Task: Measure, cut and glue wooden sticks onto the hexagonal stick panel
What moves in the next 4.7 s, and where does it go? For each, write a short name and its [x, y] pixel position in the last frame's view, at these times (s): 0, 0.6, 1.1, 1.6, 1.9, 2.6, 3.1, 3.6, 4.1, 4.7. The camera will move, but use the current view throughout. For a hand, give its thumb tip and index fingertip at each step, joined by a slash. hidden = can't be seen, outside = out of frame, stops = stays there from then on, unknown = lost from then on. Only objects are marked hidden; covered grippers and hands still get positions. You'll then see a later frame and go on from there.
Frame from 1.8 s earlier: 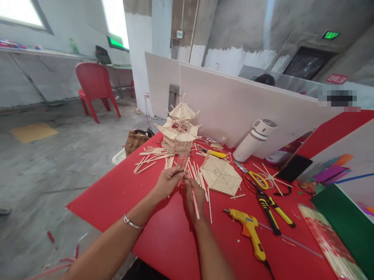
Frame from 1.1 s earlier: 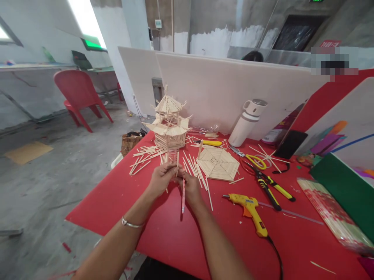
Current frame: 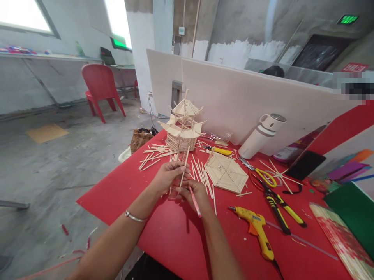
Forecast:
pink pencil: [195, 201] [196, 202] [197, 202] [197, 201] [196, 201] [212, 200] [212, 198] [212, 196] [199, 198] [192, 197]
clear plastic ruler: [178, 174] [176, 176] [177, 176] [176, 176] [177, 176] [178, 170] [184, 168] [184, 168] [177, 170] [170, 169]
thin wooden stick: [185, 166] [184, 168] [184, 168] [184, 168] [184, 168] [182, 173] [185, 175] [184, 175] [182, 170] [178, 177]
left hand: [187, 169]/[187, 168] [186, 170]/[186, 168] [187, 169]/[186, 168] [187, 169]/[186, 169] [187, 170]/[186, 168] [187, 169]/[186, 169] [192, 173]/[190, 175] [192, 173]/[190, 174] [185, 166]/[184, 164] [175, 161]/[176, 160]
right hand: [175, 188]/[175, 188] [174, 189]/[174, 189] [175, 189]/[174, 189] [175, 189]/[174, 189] [175, 188]/[173, 190] [197, 176]/[193, 172] [194, 176]/[191, 174] [194, 177]/[191, 175] [183, 181]/[185, 183] [187, 181]/[188, 183]

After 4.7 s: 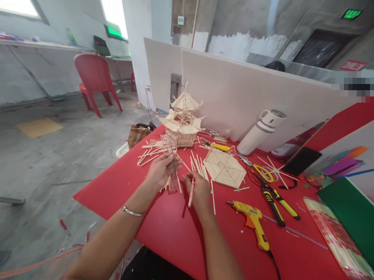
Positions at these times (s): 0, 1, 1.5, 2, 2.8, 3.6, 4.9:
pink pencil: [191, 192] [197, 191] [194, 191] [202, 192] [197, 198] [194, 198] [192, 198]
clear plastic ruler: [169, 164] [173, 167] [177, 168] [184, 162] stops
thin wooden stick: hidden hidden hidden [198, 162] [192, 165] [189, 163] [188, 162]
left hand: [174, 157]/[175, 155] [177, 160]/[178, 158] [182, 162]/[181, 161] [192, 165]/[191, 162] [192, 166]/[192, 164] [191, 167]/[190, 165] [191, 168]/[191, 167]
right hand: [186, 176]/[186, 178] [202, 187]/[202, 183] [196, 187]/[194, 186] [193, 173]/[194, 176] [192, 176]/[190, 182] [190, 178]/[188, 182] [187, 179]/[185, 185]

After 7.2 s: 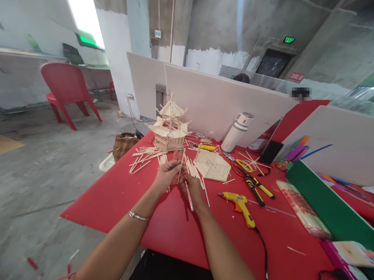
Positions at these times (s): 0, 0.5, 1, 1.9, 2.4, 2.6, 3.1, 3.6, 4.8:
pink pencil: [189, 195] [189, 195] [189, 196] [206, 185] [206, 185] [207, 185] [202, 188] [184, 190] [194, 186]
clear plastic ruler: [177, 162] [177, 162] [178, 162] [176, 166] [178, 165] [178, 165] [173, 168] [166, 169] [172, 172]
thin wooden stick: [182, 163] [181, 164] [182, 164] [179, 172] [180, 171] [180, 171] [177, 167] [175, 172] hidden
left hand: [184, 166]/[183, 165] [184, 166]/[184, 164] [184, 166]/[184, 166] [184, 166]/[182, 168] [186, 168]/[184, 170] [186, 168]/[183, 169] [179, 163]/[178, 163] [168, 159]/[168, 158] [177, 167]/[175, 165]
right hand: [184, 183]/[180, 185] [184, 184]/[180, 185] [184, 183]/[179, 185] [188, 170]/[185, 169] [189, 171]/[186, 171] [189, 171]/[186, 172] [189, 170]/[187, 171] [180, 182]/[180, 184] [197, 182]/[197, 179]

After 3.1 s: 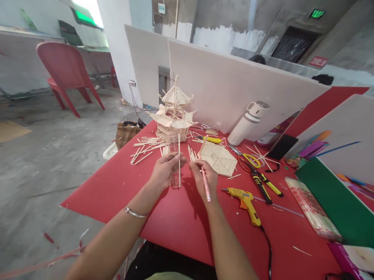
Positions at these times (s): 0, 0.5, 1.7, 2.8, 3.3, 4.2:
pink pencil: [206, 184] [187, 184] [197, 180] [195, 186] [182, 187] [184, 183]
clear plastic ruler: [175, 161] [167, 161] [174, 164] [148, 160] [151, 160] [153, 158]
thin wooden stick: [179, 160] [178, 165] hidden [172, 165] stops
left hand: [182, 156]/[181, 155] [170, 151]/[170, 150] [179, 159]/[178, 158] [151, 148]/[151, 146] [151, 150]/[152, 147] [155, 149]/[156, 148]
right hand: [192, 164]/[191, 165] [183, 175]/[183, 178] [200, 176]/[200, 173] [186, 168]/[181, 171] [175, 174]/[172, 174] [178, 171]/[175, 171]

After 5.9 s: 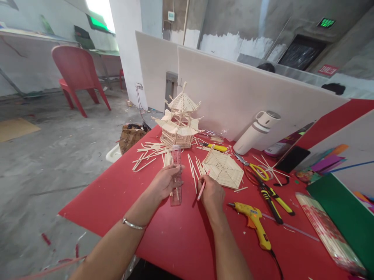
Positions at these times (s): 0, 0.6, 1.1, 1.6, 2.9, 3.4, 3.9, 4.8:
pink pencil: [202, 187] [203, 191] [191, 199] [195, 195] [183, 204] [167, 194] [165, 186] [165, 186]
clear plastic ruler: [176, 176] [173, 171] [178, 172] [191, 166] [175, 183] [175, 191] [169, 172] [169, 172]
bundle of wooden sticks: [168, 162] [168, 162] [168, 162] [167, 176] [172, 150] [178, 154] [171, 153] [182, 160]
left hand: [182, 168]/[182, 167] [178, 164]/[180, 165] [182, 163]/[183, 166] [175, 164]/[169, 160] [174, 162]/[169, 165] [177, 163]/[175, 170] [166, 162]/[164, 166] [187, 167]/[185, 170]
right hand: [202, 183]/[200, 183] [203, 186]/[202, 183] [184, 183]/[181, 176] [191, 179]/[190, 178] [180, 187]/[180, 181] [183, 190]/[183, 179] [179, 189]/[178, 185] [201, 178]/[204, 180]

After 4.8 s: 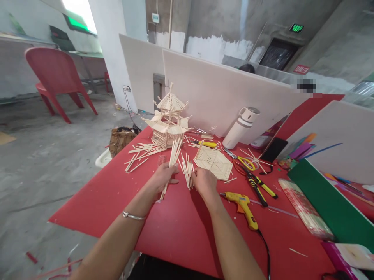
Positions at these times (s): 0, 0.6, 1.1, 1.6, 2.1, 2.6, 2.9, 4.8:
bundle of wooden sticks: [174, 158] [172, 158] [160, 154] [149, 145] [194, 153] [197, 150] [200, 149] [193, 161]
bunch of long wooden sticks: [188, 170] [181, 162] [175, 160] [190, 155] [201, 154] [205, 152] [207, 149] [198, 162]
left hand: [179, 164]/[177, 167] [179, 161]/[175, 170] [167, 150]/[165, 162] [160, 148]/[159, 160] [209, 167]/[199, 158] [210, 167]/[203, 153] [204, 159]/[201, 161] [211, 169]/[204, 155]
right hand: [193, 174]/[196, 175] [186, 170]/[188, 167] [181, 167]/[181, 163] [187, 166]/[183, 166] [193, 172]/[189, 173] [195, 168]/[191, 173] [191, 173]/[186, 163] unknown

